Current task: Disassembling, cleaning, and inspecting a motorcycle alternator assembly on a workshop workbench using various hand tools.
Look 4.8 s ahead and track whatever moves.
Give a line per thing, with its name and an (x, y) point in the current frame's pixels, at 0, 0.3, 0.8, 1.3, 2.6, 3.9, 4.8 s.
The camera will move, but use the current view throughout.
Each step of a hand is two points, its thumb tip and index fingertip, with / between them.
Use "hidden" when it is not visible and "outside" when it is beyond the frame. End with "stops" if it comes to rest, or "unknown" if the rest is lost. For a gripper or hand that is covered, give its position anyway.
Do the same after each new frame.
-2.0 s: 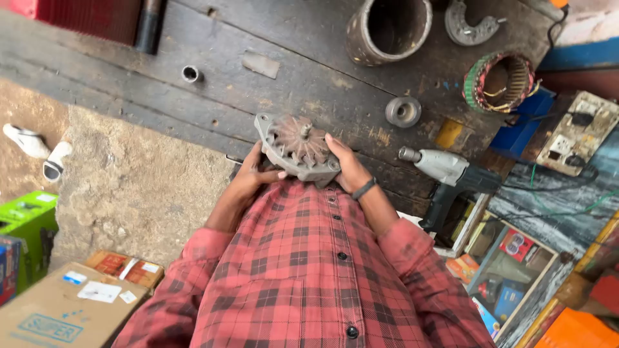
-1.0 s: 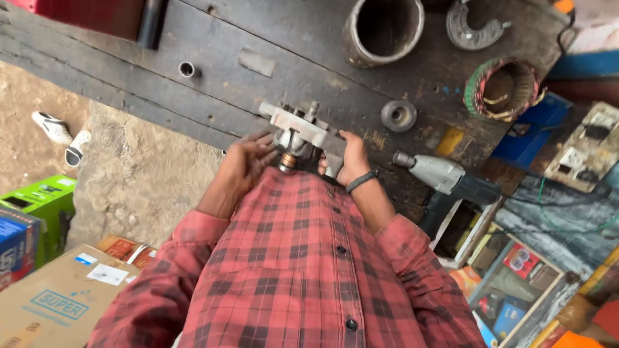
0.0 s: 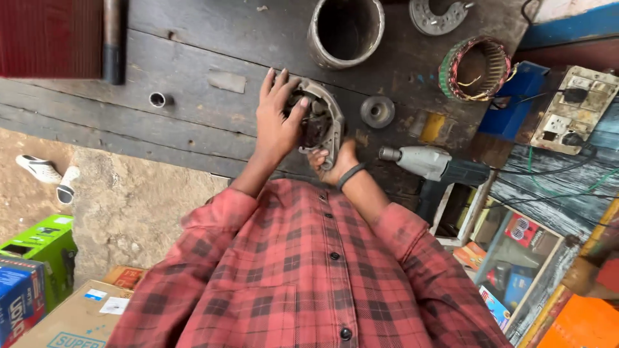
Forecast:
alternator housing with rotor: (315, 118) (312, 113) (311, 115) (316, 124) (287, 158) (308, 105) (301, 110)
left hand: (302, 98)/(293, 75) (290, 111)/(284, 89) (291, 160)/(286, 122) (304, 139)/(282, 143) (274, 189)/(279, 181) (290, 127)/(275, 143) (269, 115)/(280, 152)
right hand: (338, 133)/(322, 145) (335, 135)/(319, 145) (329, 132)/(312, 141) (332, 126)/(309, 139) (324, 141)/(324, 152) (319, 150)/(325, 134) (335, 148)/(337, 136)

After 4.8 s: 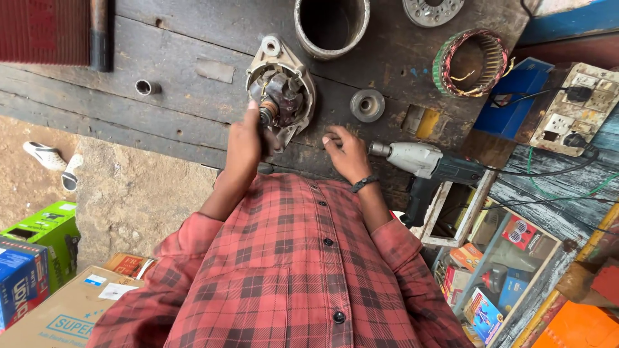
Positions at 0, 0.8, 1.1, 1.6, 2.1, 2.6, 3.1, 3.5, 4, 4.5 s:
grooved metal pulley: (368, 105) (368, 105) (368, 105) (368, 105) (368, 105) (367, 103) (339, 174) (299, 267) (277, 310) (143, 317)
left hand: (256, 102)/(268, 141) (273, 106)/(251, 125) (273, 127)/(260, 128) (255, 90)/(246, 84) (275, 111)/(256, 101) (271, 112)/(257, 91) (299, 150)/(315, 130) (297, 197)/(339, 219) (276, 275)/(307, 291) (163, 247)/(194, 259)
right hand: (325, 139)/(329, 128) (322, 142)/(326, 131) (322, 142)/(326, 131) (324, 144)/(328, 133) (341, 130)/(343, 117) (355, 114)/(380, 86) (320, 181)/(391, 124) (223, 330)/(411, 301) (288, 297)/(279, 311) outside/(76, 339)

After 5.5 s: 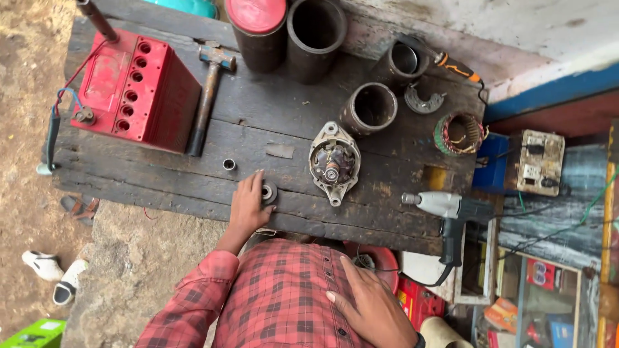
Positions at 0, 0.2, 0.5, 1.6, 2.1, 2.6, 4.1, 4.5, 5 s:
grooved metal pulley: (266, 192) (268, 188) (272, 189) (255, 307) hidden hidden (415, 261) (452, 305) (420, 262)
white cleaning toothbrush: hidden hidden hidden (400, 248) (400, 248) hidden (419, 287) (372, 314) (416, 288)
left hand: (273, 209)/(262, 170) (277, 203)/(263, 170) (277, 201)/(268, 175) (263, 310)/(264, 302) unknown
right hand: (332, 294)/(347, 253) (329, 299)/(347, 262) (333, 310)/(351, 277) (364, 267)/(365, 260) (365, 217)/(371, 218) (320, 291)/(320, 287) (417, 327)/(427, 298) (381, 316)/(382, 290) (429, 329)/(443, 308)

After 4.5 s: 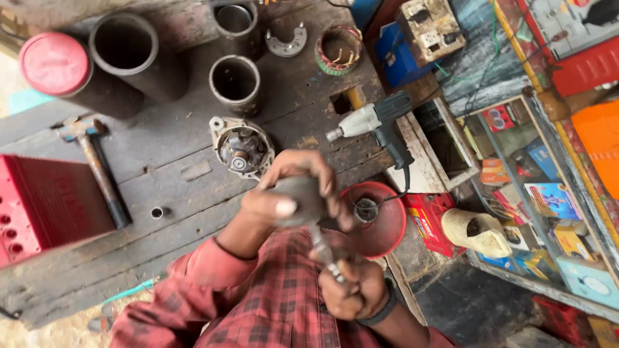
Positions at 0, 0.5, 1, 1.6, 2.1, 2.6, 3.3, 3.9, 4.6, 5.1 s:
grooved metal pulley: (298, 200) (314, 180) (305, 180) (296, 188) (233, 219) (217, 229) (255, 224) (261, 245) (247, 223) (250, 209)
white cleaning toothbrush: (327, 255) (346, 205) (323, 278) (352, 203) (359, 239) (355, 229) (325, 248) (310, 245) (287, 231) (294, 214)
left hand: (288, 207)/(322, 190) (327, 162)/(326, 163) (296, 177)/(324, 172) (286, 170)/(302, 178) (243, 226)/(229, 210) (224, 218)/(217, 216) (236, 210)/(263, 206) (252, 246)/(267, 226) (230, 202)/(250, 199) (243, 199)/(253, 189)
right hand: (326, 252)/(314, 229) (366, 234)/(354, 207) (360, 272)/(342, 247) (364, 224)/(363, 219) (365, 252)/(365, 251) (359, 237)/(358, 236) (343, 264)/(336, 248) (329, 261)/(315, 268) (323, 252)/(293, 234) (325, 251)/(299, 222)

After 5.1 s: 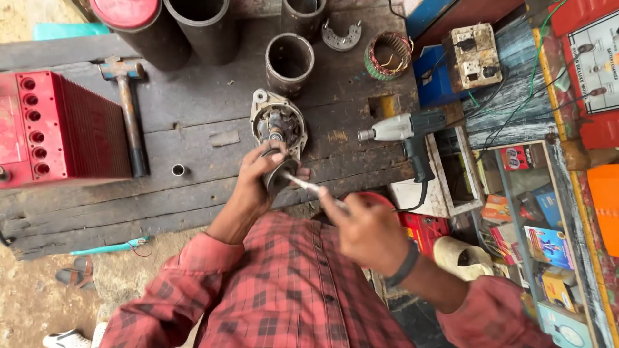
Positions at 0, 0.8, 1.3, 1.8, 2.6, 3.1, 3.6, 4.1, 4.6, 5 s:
grooved metal pulley: (280, 174) (274, 172) (286, 182) (275, 170) (277, 182) (265, 189) (293, 182) (289, 171) (266, 151) (277, 120)
white cleaning toothbrush: (314, 189) (320, 202) (303, 213) (282, 205) (288, 203) (284, 226) (359, 223) (325, 199) (298, 198) (309, 152)
left hand: (276, 162)/(285, 156) (261, 153)/(283, 151) (278, 167)/(294, 163) (263, 163)/(282, 157) (264, 166)/(277, 157) (266, 187)/(279, 180) (272, 176)/(295, 164) (272, 157)/(303, 155) (258, 159)/(279, 133) (284, 119)/(288, 104)
right hand: (345, 227)/(326, 195) (351, 230)/(334, 209) (330, 236)/(316, 211) (308, 239)/(296, 212) (296, 237)/(290, 209) (318, 254)/(302, 244) (387, 245)/(377, 220) (374, 222)/(343, 192) (331, 190)/(314, 170) (315, 201)/(302, 189)

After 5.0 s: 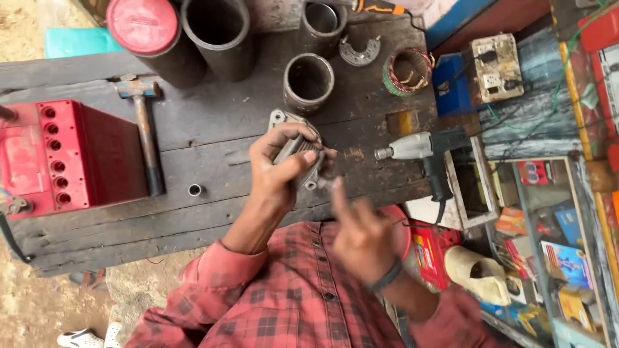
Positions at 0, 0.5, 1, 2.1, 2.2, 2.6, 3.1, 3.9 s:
grooved metal pulley: (301, 159) (295, 202) (293, 185) (283, 174) (289, 181) (278, 184) (307, 158) (305, 152)
white cleaning toothbrush: (331, 188) (312, 247) (339, 205) (318, 229) (305, 229) (292, 239) (325, 204) (350, 188)
left hand: (308, 160)/(312, 142) (292, 216)/(311, 188) (317, 191)/(309, 156) (268, 188)/(292, 143) (268, 195)/(291, 150) (304, 205)/(300, 163) (305, 179)/(301, 116) (345, 167)/(330, 138)
right hand: (336, 240)/(323, 228) (325, 245)/(322, 245) (348, 211)/(345, 221) (331, 227)/(319, 194) (332, 228)/(318, 203) (311, 255)/(290, 227) (340, 215)/(323, 190) (335, 202)/(323, 192)

